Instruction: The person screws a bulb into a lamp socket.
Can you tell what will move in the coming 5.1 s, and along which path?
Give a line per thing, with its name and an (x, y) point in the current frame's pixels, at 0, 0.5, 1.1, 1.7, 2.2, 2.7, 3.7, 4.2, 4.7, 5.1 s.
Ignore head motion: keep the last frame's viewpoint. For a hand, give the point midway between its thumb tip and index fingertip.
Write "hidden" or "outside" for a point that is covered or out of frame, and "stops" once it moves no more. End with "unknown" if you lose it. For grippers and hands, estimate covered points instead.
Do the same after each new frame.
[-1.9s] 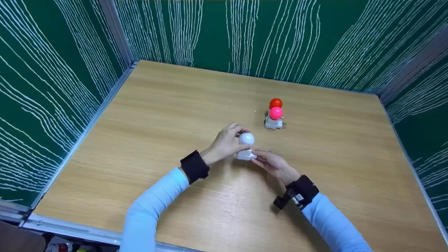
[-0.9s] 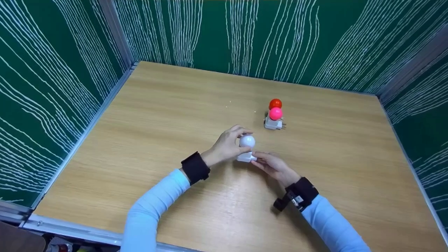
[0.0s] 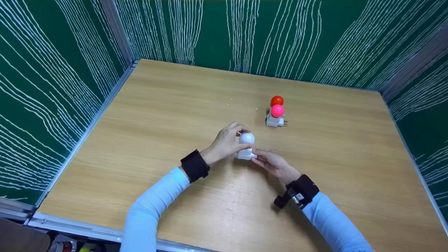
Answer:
white light bulb: (246, 139) (247, 140) (247, 137) (249, 141) (248, 140) (250, 141) (256, 142) (256, 140) (257, 141) (258, 143)
white plug-in lamp socket: (246, 154) (244, 154) (247, 153) (248, 154) (247, 155) (248, 156) (254, 155) stops
left hand: (259, 138) (257, 138) (260, 136) (261, 139) (261, 139) (262, 140) (267, 141) (268, 139) (269, 140) (270, 143)
right hand: (262, 150) (261, 150) (263, 149) (264, 150) (263, 151) (265, 151) (270, 152) stops

